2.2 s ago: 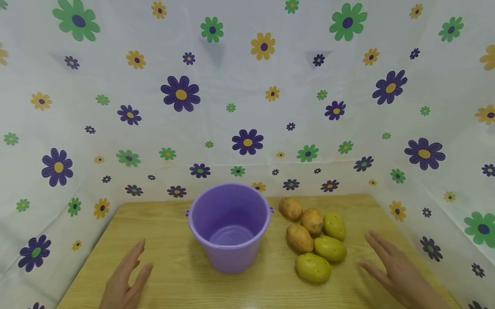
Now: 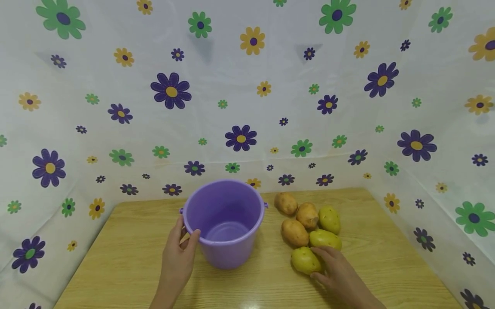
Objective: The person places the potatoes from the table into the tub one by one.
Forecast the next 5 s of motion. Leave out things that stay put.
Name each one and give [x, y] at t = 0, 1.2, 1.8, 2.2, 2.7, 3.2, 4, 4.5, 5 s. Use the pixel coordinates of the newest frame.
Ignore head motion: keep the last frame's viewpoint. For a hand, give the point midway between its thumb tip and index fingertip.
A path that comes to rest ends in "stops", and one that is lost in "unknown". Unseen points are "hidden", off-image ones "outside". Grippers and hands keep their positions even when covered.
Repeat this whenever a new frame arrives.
yellow-green potato: [307, 261] [306, 259] [306, 260] [308, 259] [312, 252] [316, 240] [316, 221] [301, 211] [273, 202]
right hand: [310, 258] [309, 259] [307, 260] [309, 258] [313, 250] [318, 238] [318, 218] [304, 210] [275, 201]

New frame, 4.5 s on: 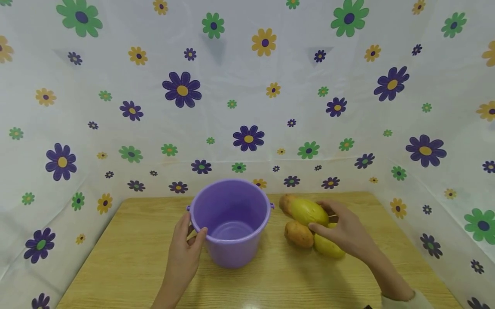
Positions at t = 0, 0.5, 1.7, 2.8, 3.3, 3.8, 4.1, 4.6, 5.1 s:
yellow-green potato: [308, 212] [280, 203] [218, 216] [231, 238] stops
right hand: [311, 211] [282, 202] [224, 216] [219, 216] [230, 208] [243, 203] [255, 201] [281, 198] [312, 199]

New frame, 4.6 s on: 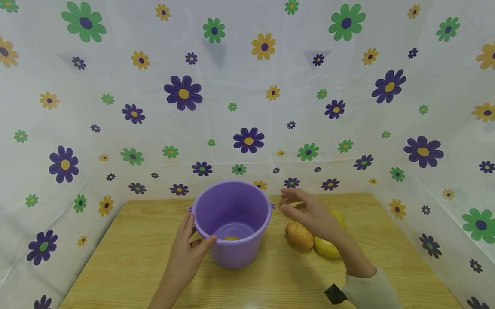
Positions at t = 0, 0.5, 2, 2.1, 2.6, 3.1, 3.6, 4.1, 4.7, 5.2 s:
right hand: [281, 199] [312, 199] [343, 220] [341, 223] [336, 235] [333, 240] stops

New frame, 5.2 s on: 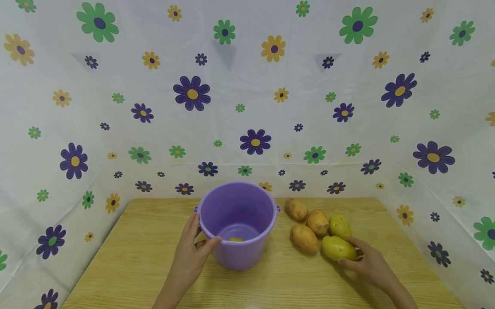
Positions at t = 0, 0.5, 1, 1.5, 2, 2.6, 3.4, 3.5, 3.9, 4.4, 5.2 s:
smooth yellow-green potato: [339, 249] [343, 240] [349, 227] [354, 214] [357, 203] [349, 202] [318, 196] [314, 196] [296, 195] [267, 197] [236, 206]
right hand: [340, 246] [345, 238] [350, 224] [354, 212] [356, 202] [348, 201] [320, 196] [316, 196] [298, 195] [269, 198] [239, 206]

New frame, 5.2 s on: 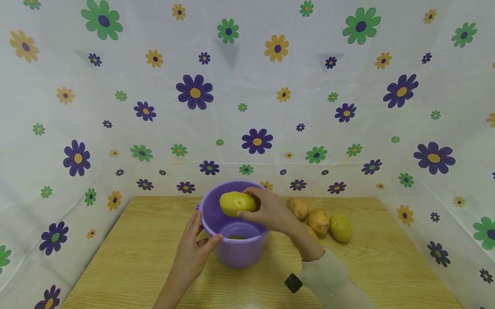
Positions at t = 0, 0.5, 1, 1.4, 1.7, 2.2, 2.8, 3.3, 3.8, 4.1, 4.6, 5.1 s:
smooth yellow-green potato: [237, 204] [232, 208] [229, 230] stops
right hand: [241, 205] [235, 208] [235, 208] [235, 207] [236, 207] [238, 205] [249, 201] [264, 197] [282, 196] [294, 197] [320, 199] [332, 202]

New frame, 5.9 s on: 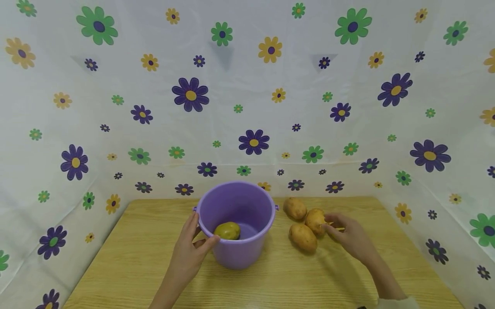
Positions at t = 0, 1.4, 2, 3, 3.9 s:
right hand: [322, 218] [308, 236] [308, 236] [307, 236] [311, 228]

